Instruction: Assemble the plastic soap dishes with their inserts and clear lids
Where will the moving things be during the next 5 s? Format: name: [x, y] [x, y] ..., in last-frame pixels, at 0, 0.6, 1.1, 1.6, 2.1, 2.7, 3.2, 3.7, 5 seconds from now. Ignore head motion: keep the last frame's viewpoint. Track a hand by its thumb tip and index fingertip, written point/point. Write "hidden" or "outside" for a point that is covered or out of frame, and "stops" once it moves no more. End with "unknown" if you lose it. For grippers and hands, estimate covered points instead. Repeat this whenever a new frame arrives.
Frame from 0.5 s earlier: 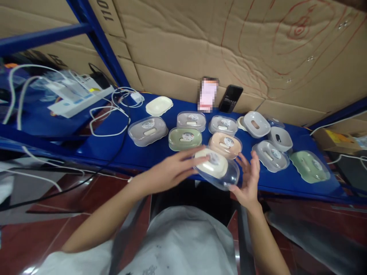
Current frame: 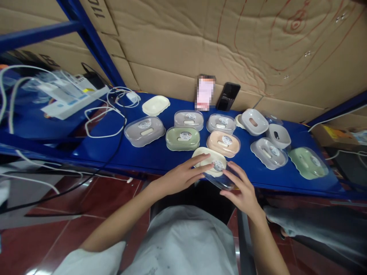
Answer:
cream soap dish base: [209, 161] [210, 162] [210, 162] [209, 162] [203, 169] hidden hidden hidden hidden
clear soap dish lid: [220, 173] [247, 161] [248, 162] [248, 162] [248, 162] [248, 162] [222, 163] [205, 161] [228, 148]
grey slotted insert: [279, 135] [279, 135] [276, 131] [291, 117] [209, 158] [208, 162] [208, 163] [203, 163] [227, 151]
left hand: [202, 175]/[215, 166] [196, 164]/[202, 160] [199, 170]/[202, 167] [199, 171]/[203, 165] [198, 173]/[204, 159] [199, 174]/[205, 163] [200, 174]/[202, 152] [200, 173]/[202, 150] unknown
right hand: [221, 191]/[224, 171] [256, 172]/[256, 161] [267, 130]/[275, 137] [284, 132]/[288, 132] [208, 171]/[202, 163] [216, 177]/[213, 165] [228, 175]/[229, 160] [207, 174]/[204, 160] [304, 158]/[318, 157]

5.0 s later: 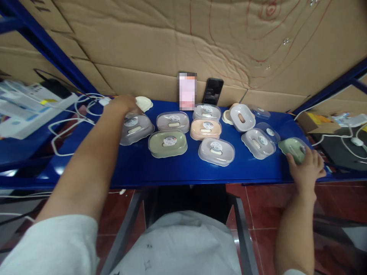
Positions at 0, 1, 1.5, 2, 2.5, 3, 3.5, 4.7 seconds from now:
clear soap dish lid: [216, 150] [216, 150] [216, 150] [216, 150] [216, 150] [216, 150] [221, 145] [223, 145]
grey slotted insert: [216, 154] [216, 154] [216, 154] [216, 154] [216, 154] [216, 154] [221, 148] [223, 148]
cream soap dish base: hidden [184, 170] [184, 168] [183, 168] [171, 164] [172, 166] [172, 166] [139, 169]
cream soap dish base: [228, 117] [228, 117] [229, 114] [231, 118] [206, 177] [198, 171] [199, 170] [190, 167]
grey slotted insert: [243, 117] [245, 111] [245, 109] [237, 116] [237, 116] [237, 116] [237, 116] hidden
right hand: [292, 148]/[305, 145] [252, 117]/[250, 113] [229, 122]/[232, 118] [236, 120]/[235, 120] [210, 192]/[204, 189] [211, 177]/[198, 168] [217, 173]/[213, 159] unknown

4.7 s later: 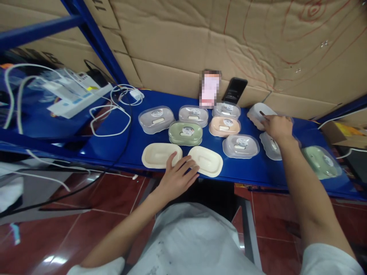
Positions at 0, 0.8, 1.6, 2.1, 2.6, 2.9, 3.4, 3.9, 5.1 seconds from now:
cream soap dish base: [162, 156] [162, 156] [162, 156] [162, 156] [162, 156] [162, 156] [162, 156] [162, 156] [196, 161]
cream soap dish base: [206, 160] [197, 168] hidden hidden hidden hidden hidden hidden hidden
grey slotted insert: hidden [206, 158] [202, 160] [205, 156] [208, 159] [207, 163] [204, 161] [204, 160] [222, 146]
clear soap dish lid: [284, 119] [284, 119] [284, 120] [260, 132] [231, 147] [210, 158] [205, 159] [204, 158] [222, 143]
peach slotted insert: hidden [258, 118] [258, 118] [258, 118] [258, 118] [258, 118] [258, 118] [258, 118] [255, 110]
left hand: [195, 172]/[199, 169] [189, 168]/[187, 160] [189, 169]/[189, 163] [191, 168]/[192, 162] [192, 170]/[197, 162] [194, 172]/[194, 158] [193, 171]/[191, 158] [193, 171]/[190, 158] [189, 175]/[196, 169]

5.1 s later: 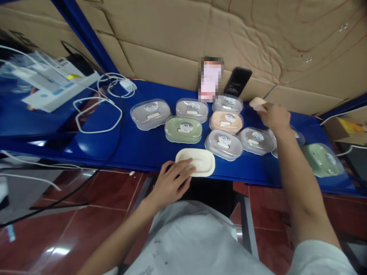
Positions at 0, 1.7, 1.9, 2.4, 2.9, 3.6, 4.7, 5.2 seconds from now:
peach slotted insert: [259, 105] [199, 162] [200, 162] [198, 162] [197, 162] [188, 156] [182, 152] [182, 152]
clear soap dish lid: [298, 137] [290, 129] [312, 120] [200, 160] [198, 159] [188, 153] [183, 149] [183, 149]
clear soap dish lid: [192, 108] [192, 108] [192, 108] [192, 108] [192, 108] [192, 108] [192, 108] [182, 100]
clear soap dish lid: [228, 103] [228, 103] [228, 103] [228, 103] [228, 103] [228, 103] [228, 103] [244, 109]
grey slotted insert: [228, 106] [228, 106] [228, 106] [228, 106] [228, 106] [228, 106] [227, 107] [243, 113]
left hand: [188, 175]/[195, 169] [191, 173]/[193, 167] [192, 174]/[194, 166] [194, 176]/[185, 158] [191, 175]/[183, 154] [180, 168]/[174, 155] [166, 110]/[173, 100] [178, 110]/[175, 98]
right hand: [258, 105]/[264, 106] [285, 130]/[292, 125] [297, 130]/[312, 116] [209, 178]/[202, 166] [205, 176]/[191, 168] [225, 165]/[219, 151] [244, 108]/[235, 103] [245, 116]/[247, 109]

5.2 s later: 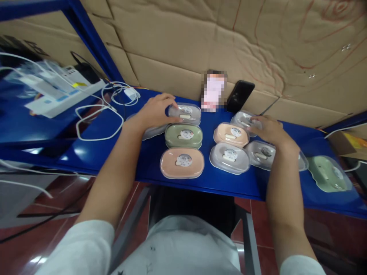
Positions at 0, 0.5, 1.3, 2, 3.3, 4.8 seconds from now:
clear soap dish lid: [185, 112] [178, 103] [158, 97] stops
grey slotted insert: [185, 116] [185, 116] [184, 114] [175, 107] stops
clear soap dish lid: [247, 121] [255, 121] hidden hidden hidden hidden
grey slotted insert: [245, 125] [245, 126] [245, 120] [268, 125] stops
large clear soap dish lid: [153, 128] [153, 128] [153, 128] [151, 125] [139, 114] [138, 117]
large grey slotted insert: [153, 132] [153, 132] [153, 132] [153, 132] [157, 126] [193, 120]
clear soap dish lid: [232, 133] [232, 133] [232, 133] [230, 135] [224, 121] [222, 119]
left hand: [181, 121]/[178, 108] [178, 106]/[174, 100] [181, 119]/[184, 116] [159, 125]/[161, 112] [165, 133]/[166, 120] [193, 120]/[193, 120]
right hand: [248, 128]/[250, 121] [260, 126]/[261, 118] [252, 124]/[248, 121] [236, 133]/[233, 127] [221, 139]/[221, 131] [200, 149]/[190, 135]

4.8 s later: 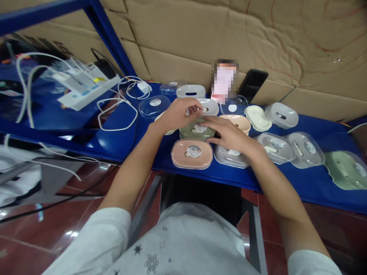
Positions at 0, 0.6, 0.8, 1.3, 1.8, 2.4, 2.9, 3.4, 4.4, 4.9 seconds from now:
cream soap dish base: hidden hidden hidden hidden hidden hidden hidden hidden [215, 117] [225, 123]
peach slotted insert: [192, 155] [192, 155] [192, 155] [192, 155] [192, 155] [188, 157] [206, 133] [212, 112] [227, 99] [254, 109]
clear soap dish lid: [193, 152] [193, 152] [193, 152] [193, 152] [193, 152] [189, 153] [208, 129] [215, 109] hidden hidden
clear soap dish lid: [198, 128] [189, 97] [189, 91] hidden hidden hidden hidden hidden hidden hidden
green slotted insert: [196, 131] [197, 132] [197, 130] [203, 124] [205, 124] [208, 114] [190, 96] [183, 98] stops
left hand: [203, 110]/[202, 111] [195, 97]/[200, 97] [185, 94]/[191, 89] [200, 110]/[201, 93] [209, 131]/[209, 124] [209, 118]/[206, 120] [196, 103]/[196, 97] unknown
right hand: [209, 140]/[199, 126] [211, 139]/[203, 138] [207, 141]/[197, 138] [213, 126]/[207, 123] [213, 124]/[207, 121] [196, 173]/[182, 152] [210, 149]/[205, 125] [213, 125]/[216, 102] [235, 112]/[232, 104] [246, 149]/[245, 130]

